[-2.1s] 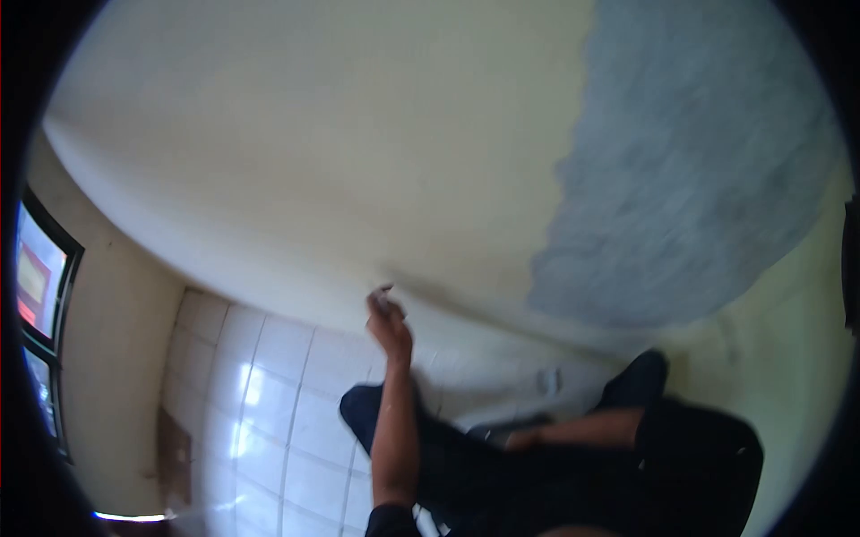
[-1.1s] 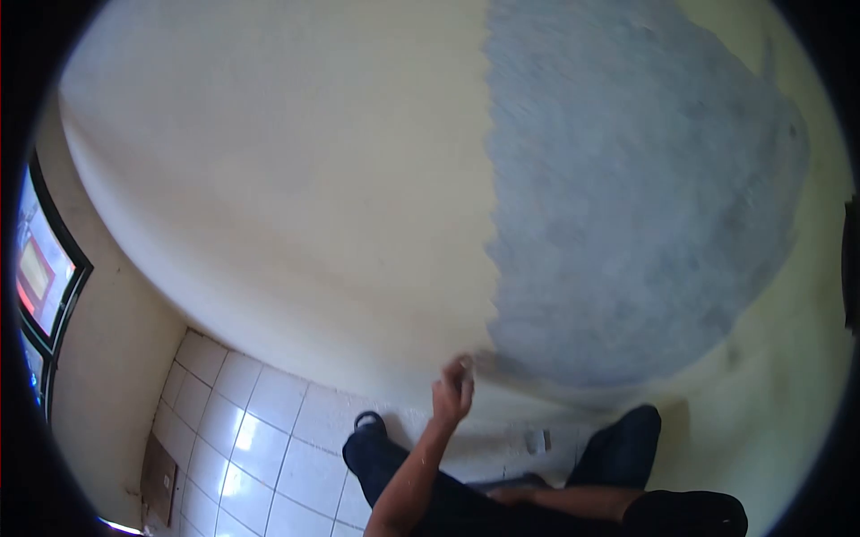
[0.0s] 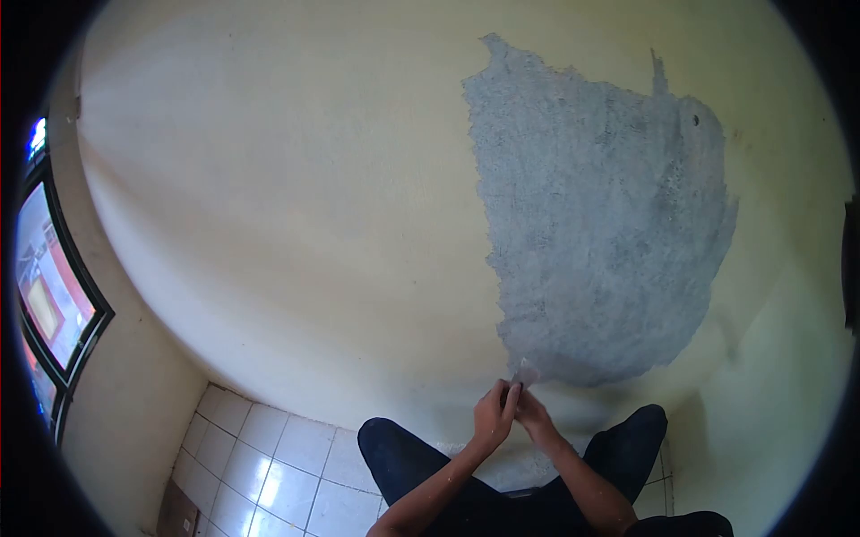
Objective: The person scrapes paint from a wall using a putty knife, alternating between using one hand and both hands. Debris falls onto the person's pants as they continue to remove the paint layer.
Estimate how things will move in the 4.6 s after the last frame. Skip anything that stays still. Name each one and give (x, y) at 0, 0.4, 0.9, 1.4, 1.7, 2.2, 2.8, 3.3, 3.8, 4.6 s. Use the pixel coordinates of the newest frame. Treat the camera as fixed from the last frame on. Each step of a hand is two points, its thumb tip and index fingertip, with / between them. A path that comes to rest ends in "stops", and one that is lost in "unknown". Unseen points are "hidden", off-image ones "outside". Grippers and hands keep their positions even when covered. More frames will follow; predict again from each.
metal putty knife: (519, 381) (534, 349) (507, 345) (505, 343) (507, 344) (504, 338) (506, 337) (507, 341) (506, 339) (501, 319)
left hand: (517, 387)/(510, 393) (529, 358)/(536, 361) (505, 356)/(521, 365) (506, 353)/(513, 362) (506, 353)/(515, 364) (504, 347)/(510, 356) (508, 346)/(514, 357) (507, 353)/(514, 366) (506, 346)/(514, 357) (504, 329)/(514, 341)
right hand: (510, 408)/(505, 391) (541, 346)/(517, 344) (512, 337)/(488, 346) (511, 333)/(491, 348) (513, 331)/(491, 348) (512, 325)/(489, 342) (513, 323)/(493, 341) (513, 329)/(493, 349) (513, 323)/(493, 343) (510, 306)/(492, 330)

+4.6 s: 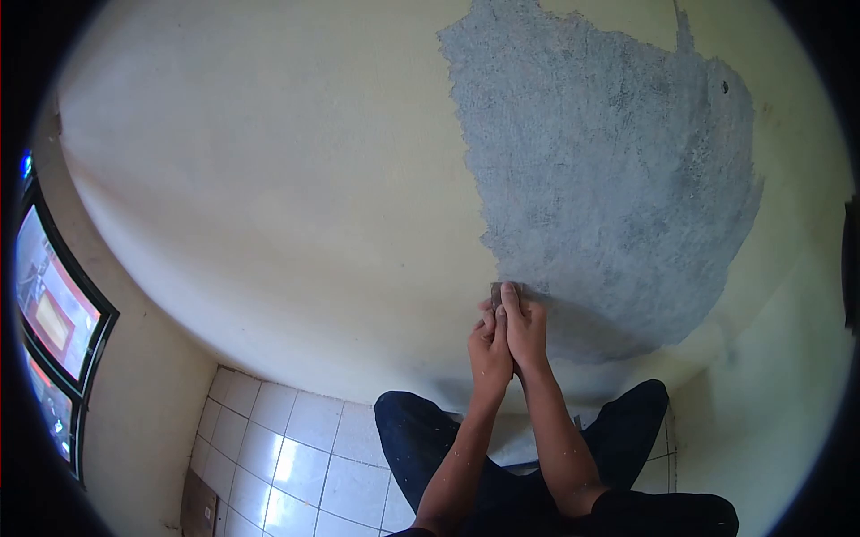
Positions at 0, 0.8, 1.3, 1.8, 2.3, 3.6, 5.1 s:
left hand: (503, 313)/(515, 325) (499, 301)/(511, 311) (507, 315)/(520, 323) (503, 302)/(516, 311) (509, 327)/(523, 354) (508, 322)/(524, 328) (502, 307)/(518, 303)
right hand: (510, 289)/(491, 314) (505, 272)/(483, 299) (513, 289)/(500, 315) (505, 272)/(484, 300) (515, 276)/(491, 298) (504, 284)/(488, 313) (504, 269)/(487, 299)

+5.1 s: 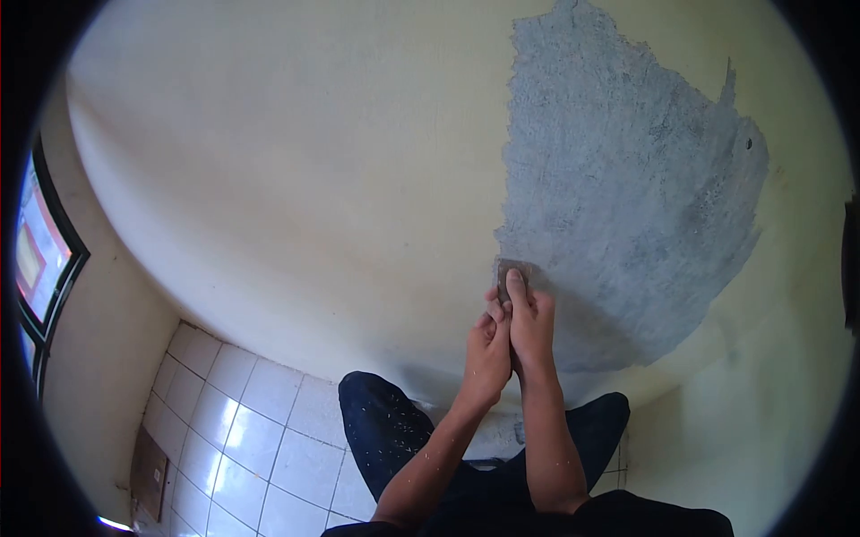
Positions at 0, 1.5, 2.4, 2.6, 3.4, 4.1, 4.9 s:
metal putty knife: (509, 286) (503, 267) (508, 302) (503, 283) (490, 322) (483, 340) (500, 358)
left hand: (503, 302)/(517, 301) (502, 293)/(515, 293) (502, 312)/(512, 309) (502, 310)/(515, 312) (487, 345)/(496, 345) (480, 357)/(488, 364) (497, 373)/(505, 377)
right hand: (514, 265)/(490, 292) (504, 251)/(487, 283) (506, 281)/(492, 309) (504, 270)/(487, 300) (493, 311)/(477, 337) (486, 328)/(471, 349) (502, 347)/(490, 365)

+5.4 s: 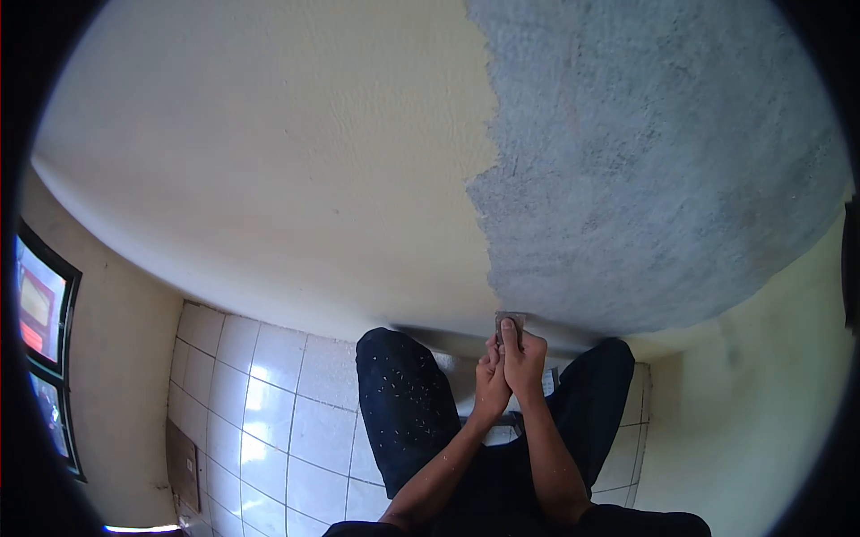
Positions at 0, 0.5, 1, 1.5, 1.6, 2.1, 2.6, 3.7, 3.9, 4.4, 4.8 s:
metal putty knife: (507, 332) (507, 334) (511, 335) (507, 326) (510, 332) (507, 317) (505, 314) (509, 316) (507, 314) (503, 301) (502, 306)
left hand: (503, 347)/(514, 347) (504, 350)/(516, 355) (504, 347)/(513, 354) (502, 341)/(515, 346) (501, 342)/(514, 346) (500, 334)/(515, 340) (504, 334)/(519, 335) (505, 331)/(520, 328) (502, 333)/(518, 335) (500, 328)/(518, 326) (498, 335)/(513, 331)
right hand: (505, 322)/(493, 344) (509, 325)/(494, 347) (509, 322)/(495, 344) (509, 317)/(494, 340) (509, 318)/(495, 342) (507, 307)/(491, 332) (507, 306)/(494, 331) (508, 303)/(494, 334) (503, 298)/(488, 331) stops

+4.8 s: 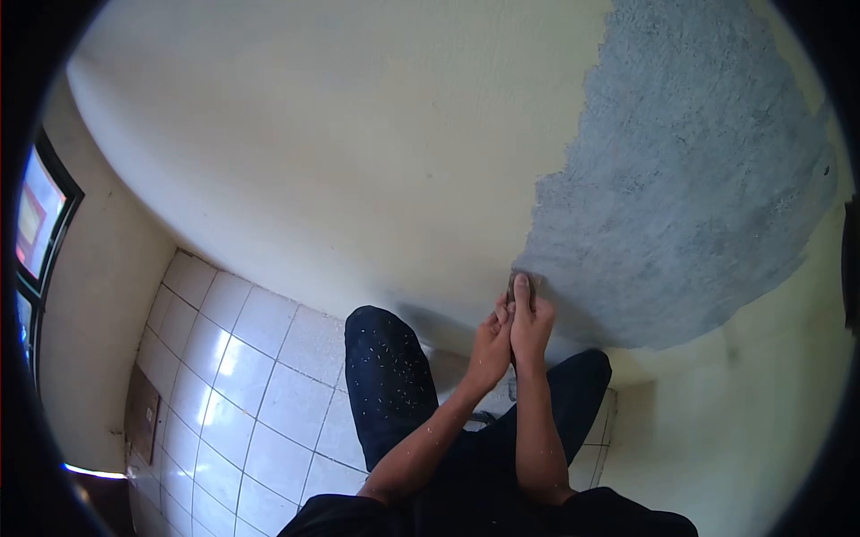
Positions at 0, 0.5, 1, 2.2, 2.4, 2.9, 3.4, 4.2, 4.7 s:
metal putty knife: (519, 290) (520, 313) (498, 352) (487, 347) (489, 346) (549, 320) (582, 272) (568, 258) (546, 266)
left hand: (510, 314)/(520, 316) (512, 332)/(520, 344) (492, 359)/(498, 373) (483, 357)/(493, 348) (482, 355)/(495, 349) (473, 347)/(489, 341) (483, 347)/(496, 345) (488, 354)/(500, 355) (487, 354)/(499, 355)
right hand: (522, 279)/(503, 306) (523, 305)/(502, 325) (495, 352)/(488, 353) (489, 366)/(480, 368) (493, 364)/(485, 368) (559, 349)/(555, 328) (581, 304)/(582, 279) (569, 295)/(570, 271) (547, 300)/(557, 264)

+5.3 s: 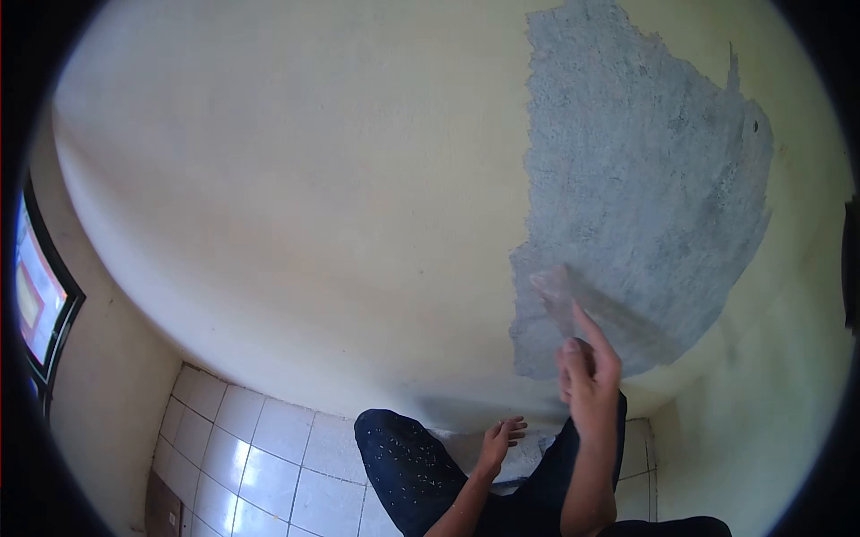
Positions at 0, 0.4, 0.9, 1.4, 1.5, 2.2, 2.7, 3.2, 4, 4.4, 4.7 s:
metal putty knife: (560, 310) (557, 299) (573, 295) (565, 299) (556, 289) (548, 305) (542, 305) (537, 300) (540, 304) (550, 298) (551, 310)
left hand: (508, 419)/(521, 417) (511, 419)/(523, 417) (507, 419)/(521, 417) (507, 419)/(521, 417) (508, 419)/(522, 417) (507, 419)/(521, 418) (509, 421)/(523, 420) (510, 421)/(523, 419) (509, 421)/(521, 419) (507, 420)/(520, 418) (509, 403)/(523, 396)
right hand: (566, 343)/(570, 306) (574, 334)/(574, 292) (570, 328)/(568, 290) (577, 328)/(577, 291) (570, 327)/(568, 291) (561, 336)/(561, 295) (560, 338)/(560, 299) (564, 333)/(563, 298) (562, 333)/(561, 296) (567, 323)/(565, 287) (558, 340)/(555, 307)

